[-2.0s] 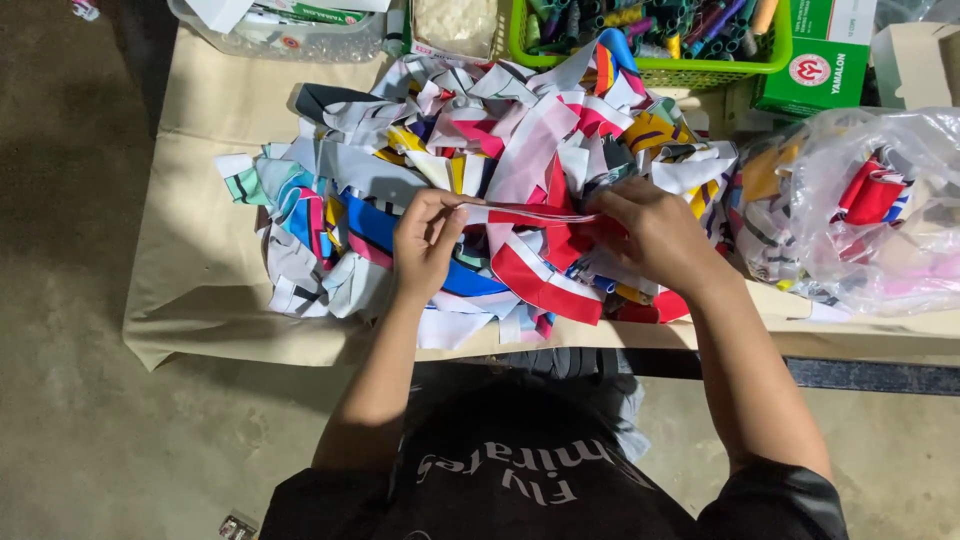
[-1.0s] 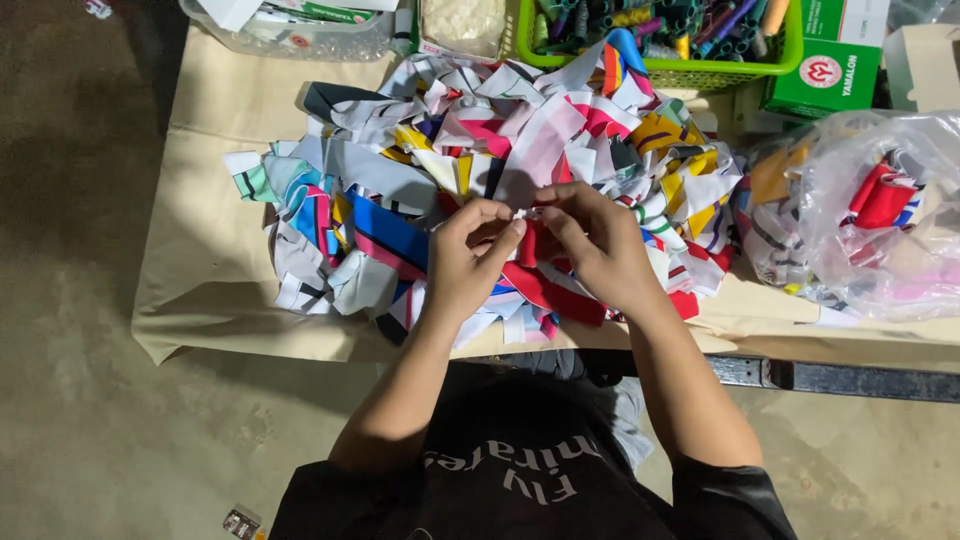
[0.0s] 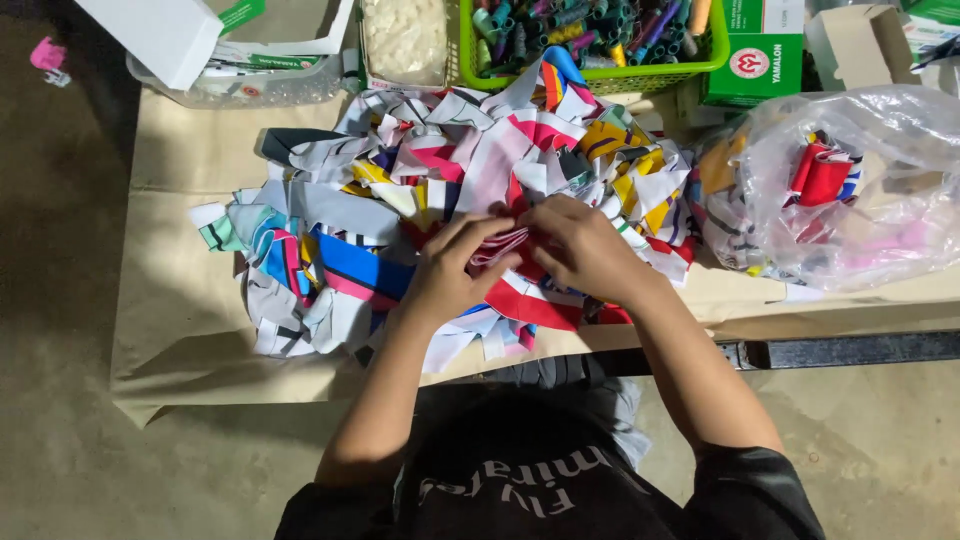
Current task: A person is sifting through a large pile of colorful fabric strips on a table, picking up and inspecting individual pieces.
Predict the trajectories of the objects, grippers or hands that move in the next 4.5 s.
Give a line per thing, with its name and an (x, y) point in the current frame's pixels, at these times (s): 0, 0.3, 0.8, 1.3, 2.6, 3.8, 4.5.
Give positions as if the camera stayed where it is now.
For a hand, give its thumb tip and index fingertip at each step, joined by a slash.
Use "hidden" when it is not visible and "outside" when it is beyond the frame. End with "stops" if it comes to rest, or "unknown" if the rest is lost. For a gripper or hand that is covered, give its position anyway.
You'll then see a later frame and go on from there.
red fabric strip with white edge: (499, 247) (554, 256) (529, 251) (516, 236) (546, 267) (829, 152) (829, 152)
left hand: (510, 254)/(517, 221) (539, 271)/(533, 253) (530, 258)/(541, 248) (501, 229)/(523, 203) (539, 278)/(541, 254) (532, 289)/(537, 282) (532, 286)/(537, 276)
right hand: (530, 247)/(521, 226) (580, 217)/(574, 209) (529, 274)/(528, 252) (518, 229)/(513, 201) (554, 277)/(545, 259) (853, 204)/(856, 234) (571, 285)/(559, 337)

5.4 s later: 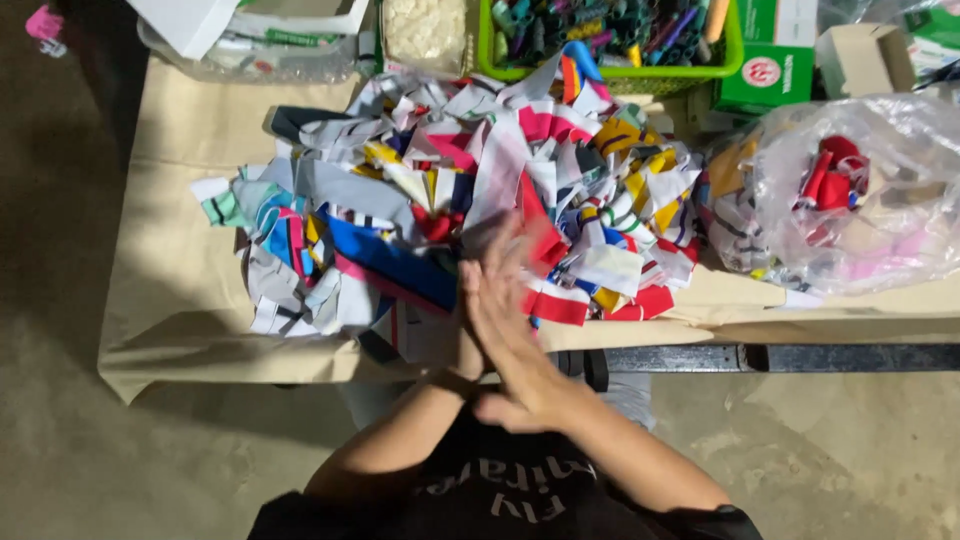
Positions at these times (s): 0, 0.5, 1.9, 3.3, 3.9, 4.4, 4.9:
long red and white fabric strip: (552, 303) (552, 303) (524, 225) (544, 278) (529, 278) (531, 280) (537, 283)
left hand: (492, 266)/(502, 213) (551, 327)/(580, 320) (514, 250)/(526, 209) (511, 245)/(512, 213) (508, 237)/(509, 212) (514, 233)/(513, 217) (534, 227)/(521, 232)
right hand: (479, 417)/(466, 287) (544, 342)/(570, 254) (530, 269)/(519, 280) (587, 259)/(579, 255) (605, 245)/(611, 235) (617, 249)/(631, 241) (594, 273)/(592, 241)

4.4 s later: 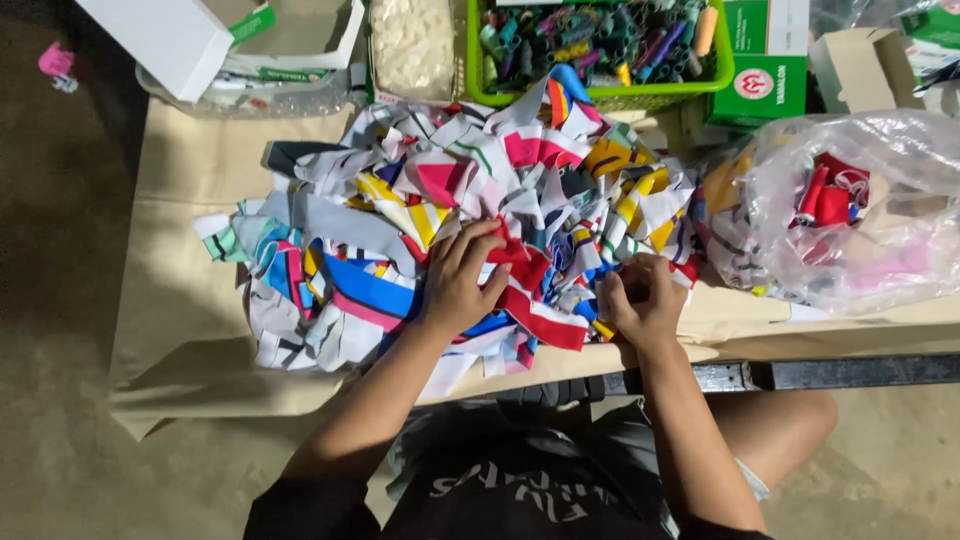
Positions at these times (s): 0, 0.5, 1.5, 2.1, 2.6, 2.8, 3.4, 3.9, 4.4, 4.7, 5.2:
pink fabric strip with white edge: (543, 148) (543, 148) hidden (543, 214) (533, 212) (518, 224) (605, 208) (523, 235) (477, 221) (525, 232) (546, 216)
yellow patterned fabric strip: (610, 156) (610, 156) (628, 176) (671, 199) (621, 157) stops
left hand: (510, 261)/(507, 245) (528, 256)/(515, 261) (595, 173)/(579, 181) (548, 212)/(550, 211) (526, 192)/(544, 176) (502, 192)/(508, 166) (582, 267)/(568, 288) (498, 197)/(501, 206) (415, 203)/(395, 189) (532, 229)/(539, 202) (539, 209)/(549, 203)
right hand: (614, 271)/(628, 262) (591, 297)/(589, 265) (635, 203)/(636, 189) (646, 208)/(647, 181) (523, 245)/(532, 215) (534, 232)/(542, 242) (625, 132)/(618, 135) (527, 267)/(523, 257) (548, 234)/(541, 236) (556, 224)/(551, 228) (573, 203)/(567, 207)

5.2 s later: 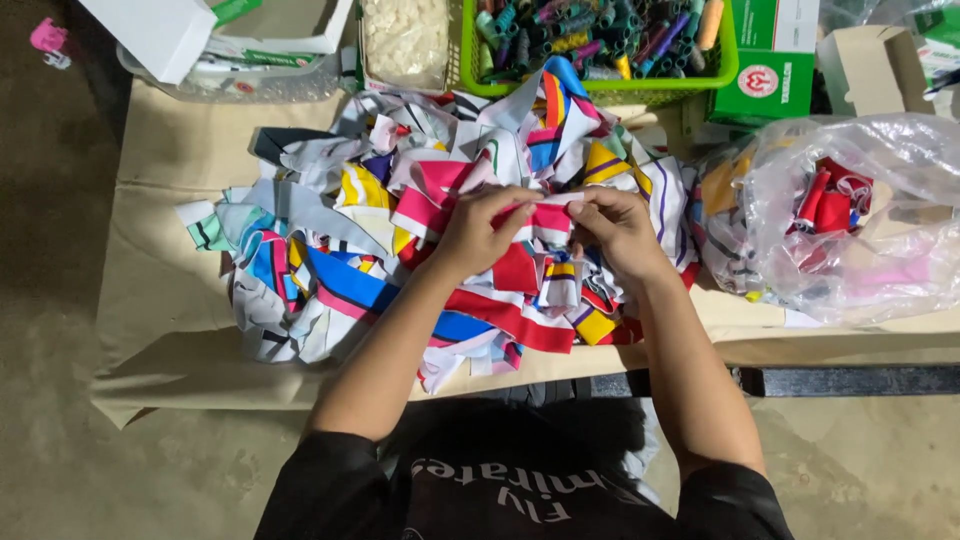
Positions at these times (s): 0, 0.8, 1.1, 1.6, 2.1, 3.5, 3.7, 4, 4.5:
pink fabric strip with white edge: (540, 214) (536, 209) (541, 222) (542, 223) (532, 227) (529, 185) (522, 190) (532, 184) (522, 176)
left hand: (533, 207)/(544, 201) (529, 201)/(526, 202) (536, 215)/(547, 211) (550, 226)/(548, 218) (553, 229)/(546, 223) (453, 198)/(441, 181) (434, 187)/(424, 177) (429, 183)/(423, 185) (412, 160)/(407, 160)
right hand: (569, 201)/(562, 205) (577, 197)/(575, 201) (571, 193)/(571, 195) (555, 214)/(558, 207) (551, 223)/(554, 218) (639, 167)/(639, 157) (634, 170)/(632, 166) (643, 167)/(631, 175) (638, 163)/(630, 166)

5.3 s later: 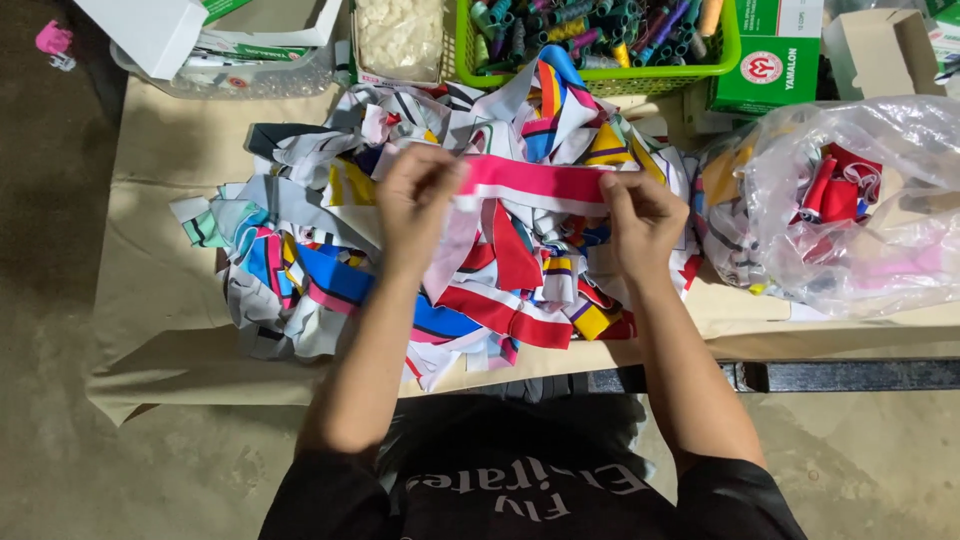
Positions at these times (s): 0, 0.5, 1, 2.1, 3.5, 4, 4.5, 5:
pink fabric strip with white edge: (533, 181) (554, 206) (554, 209) (533, 187) (525, 204) (530, 216) (531, 209) (538, 208)
left hand: (466, 166)/(457, 166) (560, 195)/(550, 190) (569, 213)/(570, 198) (499, 187)/(502, 179) (519, 210)/(523, 204) (528, 218)/(534, 221) (517, 212)/(522, 217) (523, 208)/(539, 198)
right hand: (607, 172)/(597, 183) (563, 203)/(549, 205) (561, 212)/(569, 208) (565, 190)/(568, 182) (552, 203)/(529, 176) (543, 217)/(542, 202) (541, 218)/(544, 192) (546, 212)/(549, 200)

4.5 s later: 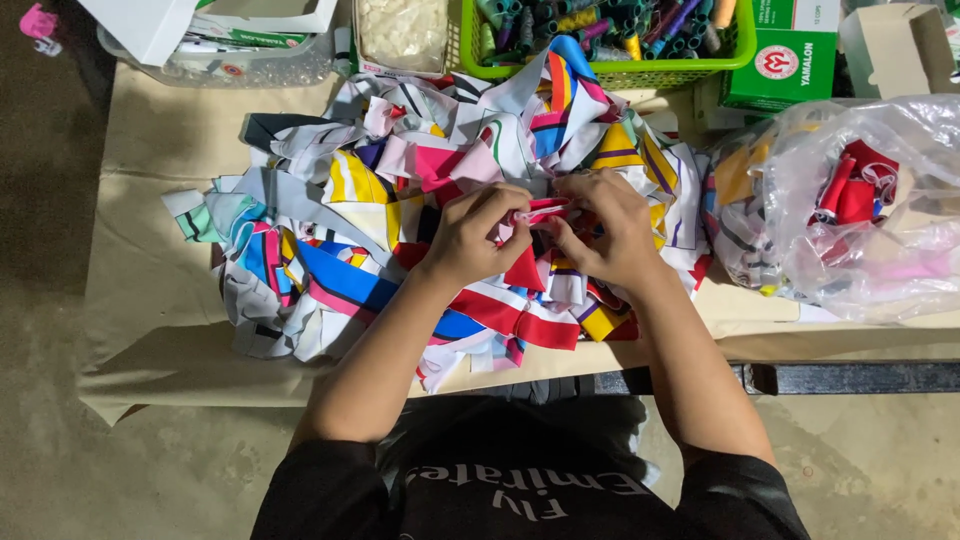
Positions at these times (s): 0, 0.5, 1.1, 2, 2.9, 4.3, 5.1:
pink fabric strip with white edge: (543, 210) (549, 209) (541, 200) (538, 209) (863, 162) stops
gray and white fabric strip: hidden hidden hidden hidden hidden (417, 135) (588, 169)
left hand: (526, 213)/(531, 218) (531, 209)/(549, 198) (532, 204)/(533, 197) (529, 218)/(520, 200) (537, 217)/(534, 216) (424, 144)/(419, 132) (502, 219)/(504, 212)
right hand: (550, 218)/(554, 191) (555, 212)/(558, 199) (541, 216)/(541, 204) (548, 215)/(534, 189) (910, 294)/(948, 277) (559, 203)/(567, 231) (659, 193)/(652, 182)

